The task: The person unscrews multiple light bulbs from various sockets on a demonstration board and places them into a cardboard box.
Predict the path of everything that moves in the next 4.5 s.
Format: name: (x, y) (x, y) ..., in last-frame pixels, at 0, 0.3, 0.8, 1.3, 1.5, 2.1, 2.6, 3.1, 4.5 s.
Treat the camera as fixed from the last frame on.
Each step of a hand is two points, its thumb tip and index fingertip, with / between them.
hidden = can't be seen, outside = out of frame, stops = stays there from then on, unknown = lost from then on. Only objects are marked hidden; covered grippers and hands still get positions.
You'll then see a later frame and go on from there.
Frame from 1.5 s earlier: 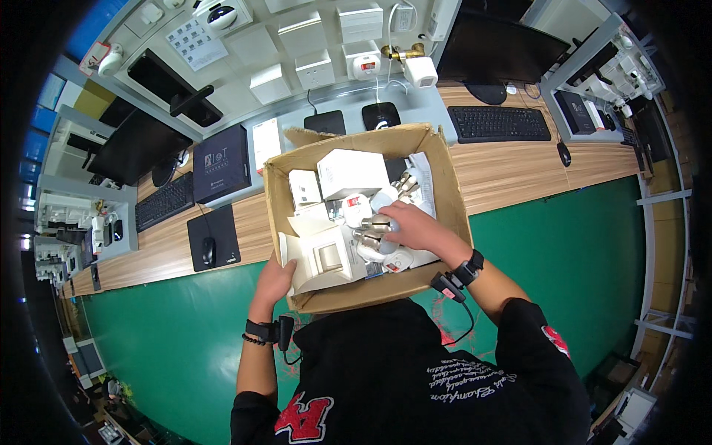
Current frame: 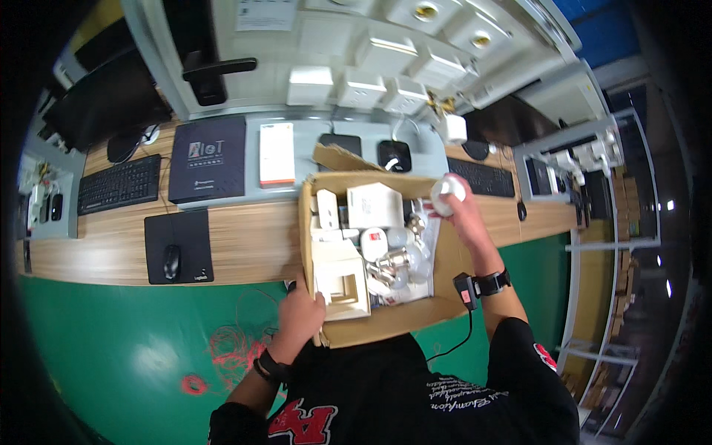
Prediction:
open cardboard box: (380, 256) (394, 262) (448, 301) (504, 302) (510, 299) (529, 290) (557, 262) (564, 229) (550, 222)
round bulb with silver neck: (405, 256) (420, 258) (463, 306) hidden hidden hidden hidden hidden hidden
white LED bulb: (447, 195) (429, 230) (454, 249) (525, 295) (528, 298) (540, 301) (569, 261) (571, 216) (553, 202)
white smart plug with red label: hidden hidden hidden hidden hidden (579, 170) (579, 170) (579, 170) (560, 161)
left hand: (318, 295)/(300, 275) (327, 308)/(316, 282) (404, 348)/(402, 325) (484, 298)/(487, 281) (503, 283)/(504, 270) (527, 258)/(527, 252) (547, 247)/(547, 238) (554, 236)/(549, 227) (554, 237)/(549, 233)
right hand: (444, 193)/(444, 176) (428, 239)/(434, 223) (451, 254)/(457, 244) (512, 304)/(522, 300) (502, 336)/(508, 332) (517, 332)/(516, 333) (557, 296)/(557, 296) (575, 242)/(573, 239) (567, 157)/(558, 158)

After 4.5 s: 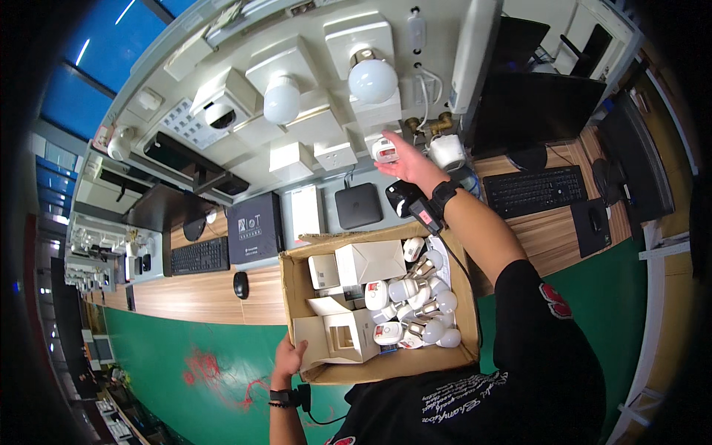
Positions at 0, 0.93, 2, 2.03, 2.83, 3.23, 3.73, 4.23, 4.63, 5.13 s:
white LED bulb: (413, 248) (411, 250) (413, 252) (412, 252) (407, 255) (393, 263) (385, 269) (382, 275) (388, 271) (390, 272)
white smart plug with red label: (384, 150) (393, 213) (398, 297) (397, 297) hidden hidden hidden hidden hidden hidden
round bulb with silver neck: (372, 78) (372, 78) (372, 78) (372, 78) (386, 72) (379, 83) (383, 75) (400, 72) (417, 64) (401, 67)
left hand: (304, 341)/(303, 331) (303, 342)/(302, 330) (304, 341)/(303, 329) (305, 341)/(304, 329) (312, 336)/(305, 316) (314, 336)/(308, 315) (317, 332)/(312, 313) stops
right hand: (385, 133)/(379, 145) (399, 173)/(382, 204) (401, 294)/(397, 279) (401, 295)/(397, 280) (386, 40)/(363, 60) (369, 53)/(382, 60) (383, 36)/(393, 60) (390, 46)/(402, 57) (398, 55)/(416, 49) (403, 29)/(390, 53)

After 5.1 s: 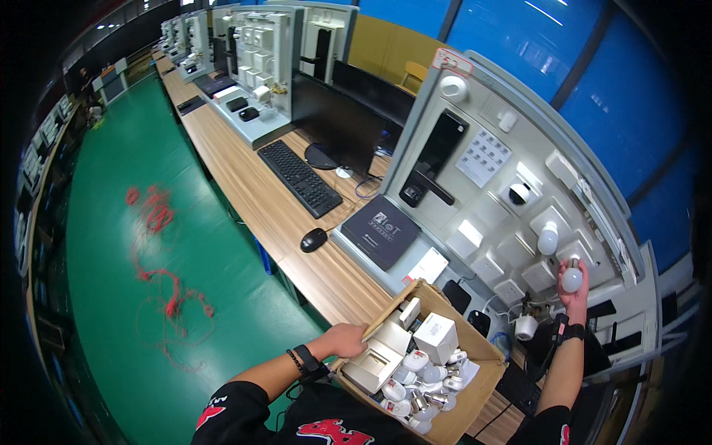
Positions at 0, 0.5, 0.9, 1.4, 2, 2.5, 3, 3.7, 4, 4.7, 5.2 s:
round bulb with silver neck: (572, 277) (557, 274) (559, 275) (561, 277) (485, 346) (417, 387) (424, 392) (427, 394) (430, 395) hidden hidden
right hand: (582, 259)/(566, 261) (556, 258)/(556, 262) (556, 265)/(560, 265) (570, 258)/(560, 261) (547, 288)/(549, 288) (416, 390)/(429, 383) (535, 263)/(530, 269) (542, 222)/(538, 230) (536, 233)/(538, 238) (548, 231)/(540, 232) (542, 238)/(547, 235)

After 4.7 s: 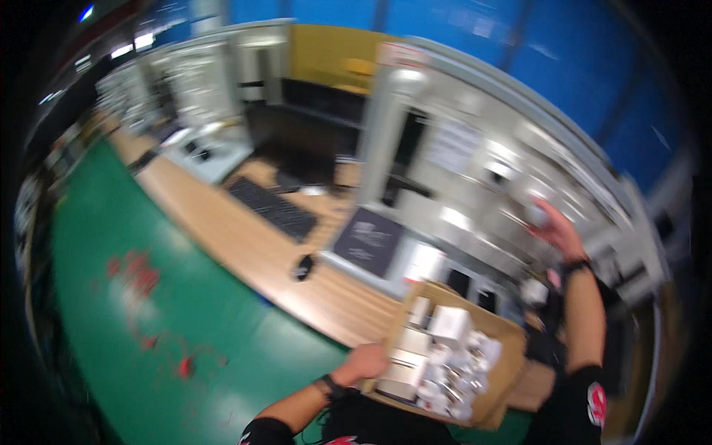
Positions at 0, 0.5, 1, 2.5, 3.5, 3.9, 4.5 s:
open cardboard box: (447, 358) (439, 349) (440, 350) (447, 362) (448, 364) (442, 359) (447, 376)
round bulb with silver neck: hidden hidden hidden (465, 377) (466, 379) (463, 376) (459, 397)
white LED bulb: (536, 215) (541, 213) hidden (537, 214) (502, 321) (485, 353) (485, 365)
left hand: (385, 359)/(381, 349) (393, 356)/(387, 345) (393, 354)/(388, 345) (382, 358)/(379, 339) (380, 356)/(379, 338) (370, 363)/(379, 338) (386, 385)/(400, 362)
right hand: (538, 200)/(530, 203) (533, 206)/(536, 202) (532, 199)/(539, 201) (549, 218)/(551, 210) (515, 212)/(517, 208) (476, 356)/(486, 352) (483, 370)/(496, 360)

